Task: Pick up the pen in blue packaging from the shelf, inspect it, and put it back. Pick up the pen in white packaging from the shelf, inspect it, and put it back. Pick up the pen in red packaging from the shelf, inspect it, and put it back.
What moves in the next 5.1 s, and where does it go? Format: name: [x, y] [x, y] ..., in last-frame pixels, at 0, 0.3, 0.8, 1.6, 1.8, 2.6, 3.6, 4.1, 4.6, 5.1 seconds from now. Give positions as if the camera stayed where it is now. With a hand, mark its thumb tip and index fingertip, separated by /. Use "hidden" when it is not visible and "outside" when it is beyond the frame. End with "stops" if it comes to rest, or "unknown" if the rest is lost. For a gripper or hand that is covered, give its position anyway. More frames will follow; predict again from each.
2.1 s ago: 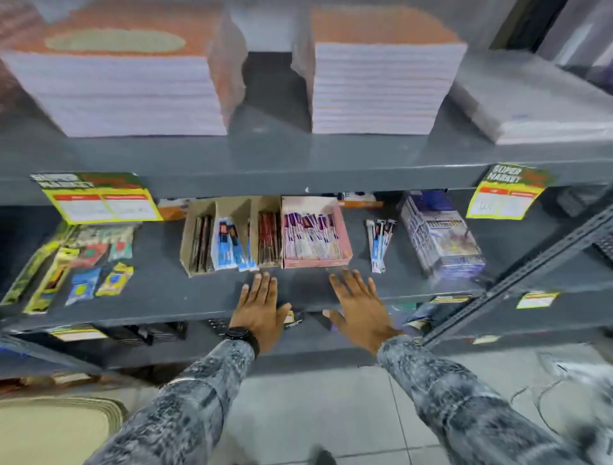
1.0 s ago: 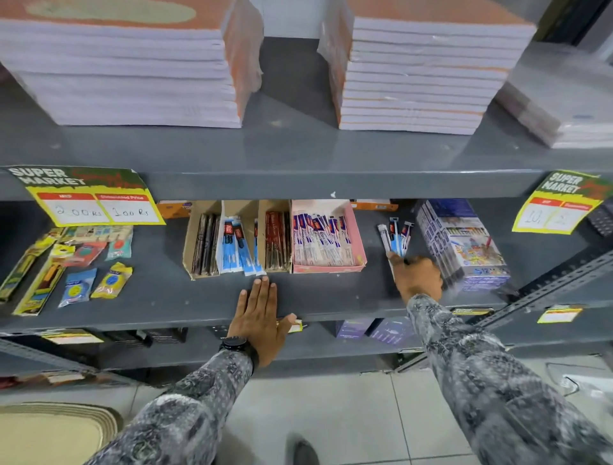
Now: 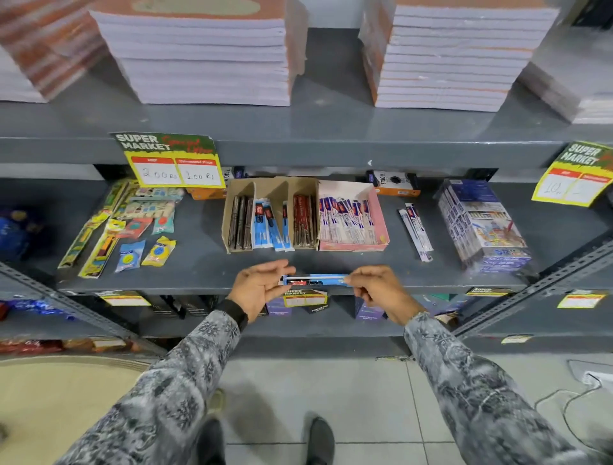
pen in blue packaging: [316, 280] [306, 273] [282, 232] [282, 224] stops
pen in white packaging: [419, 229] [419, 229] [419, 229] [419, 229] [420, 225] [416, 230] [318, 278] [354, 219] hidden hidden
left hand: [281, 274]/[287, 265] [274, 278]/[278, 263] [271, 288]/[254, 261] [301, 288]/[286, 261] [302, 289]/[286, 261] [296, 285]/[285, 261] [290, 264]/[294, 257] [300, 295]/[286, 267] stops
right hand: [347, 282]/[347, 288] [337, 280]/[336, 285] [276, 260]/[277, 263] [422, 256]/[423, 258] [424, 251]/[433, 254] [426, 263]/[419, 251] [355, 278]/[352, 276] [352, 223]/[367, 235] [420, 255]/[434, 258] [412, 267]/[407, 256]

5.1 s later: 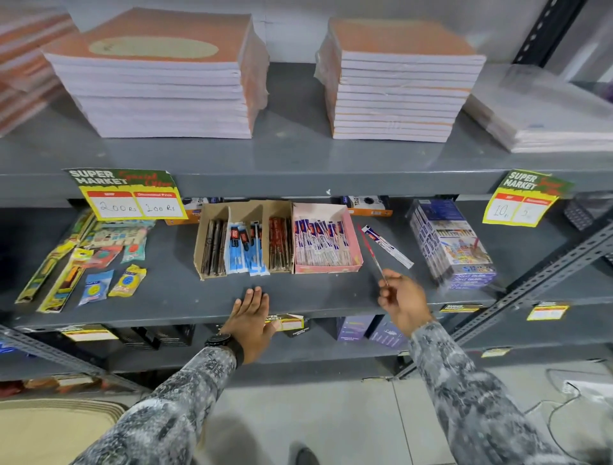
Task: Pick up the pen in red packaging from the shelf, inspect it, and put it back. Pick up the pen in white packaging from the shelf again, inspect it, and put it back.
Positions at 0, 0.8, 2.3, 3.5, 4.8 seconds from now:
pen in red packaging: [374, 257] [289, 303] hidden hidden hidden
pen in white packaging: [388, 246] [388, 246] [388, 246] [290, 300] [330, 247]
left hand: [274, 319]/[263, 292] [254, 294]/[256, 287] [262, 320]/[251, 290] [248, 281]/[263, 292] [279, 324]/[269, 293]
right hand: [386, 287]/[380, 276] [321, 284]/[316, 300] [338, 292]/[332, 284] [326, 304]/[323, 306] [335, 286]/[333, 278]

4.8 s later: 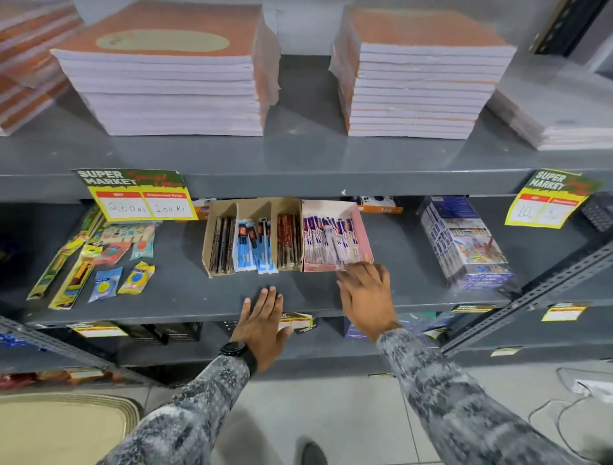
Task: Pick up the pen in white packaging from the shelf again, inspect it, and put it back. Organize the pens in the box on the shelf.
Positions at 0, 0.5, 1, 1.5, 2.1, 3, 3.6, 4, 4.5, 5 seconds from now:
left hand: [288, 323]/[277, 291] [289, 326]/[277, 292] [289, 314]/[278, 285] [290, 306]/[281, 282] [289, 306]/[282, 281] [311, 263]/[309, 236] [307, 275]/[307, 242] [307, 274]/[307, 241] [304, 275]/[303, 242] [259, 301]/[245, 277]
right hand: [345, 285]/[342, 276] [320, 285]/[338, 260] [332, 323]/[334, 297] [332, 323]/[334, 298] [338, 244]/[342, 241] [338, 245]/[345, 242] [335, 251]/[342, 247] [315, 244]/[325, 228] [312, 247]/[322, 226] [283, 263]/[283, 242]

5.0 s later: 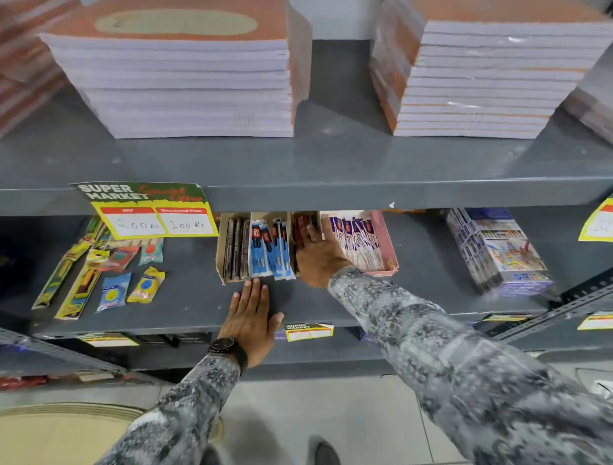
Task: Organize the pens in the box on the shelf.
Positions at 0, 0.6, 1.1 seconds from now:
left hand: [277, 310]/[261, 283] [264, 314]/[251, 286] [262, 316]/[249, 286]
right hand: [302, 270]/[301, 246] [290, 254]/[280, 232] [261, 289]/[275, 280]

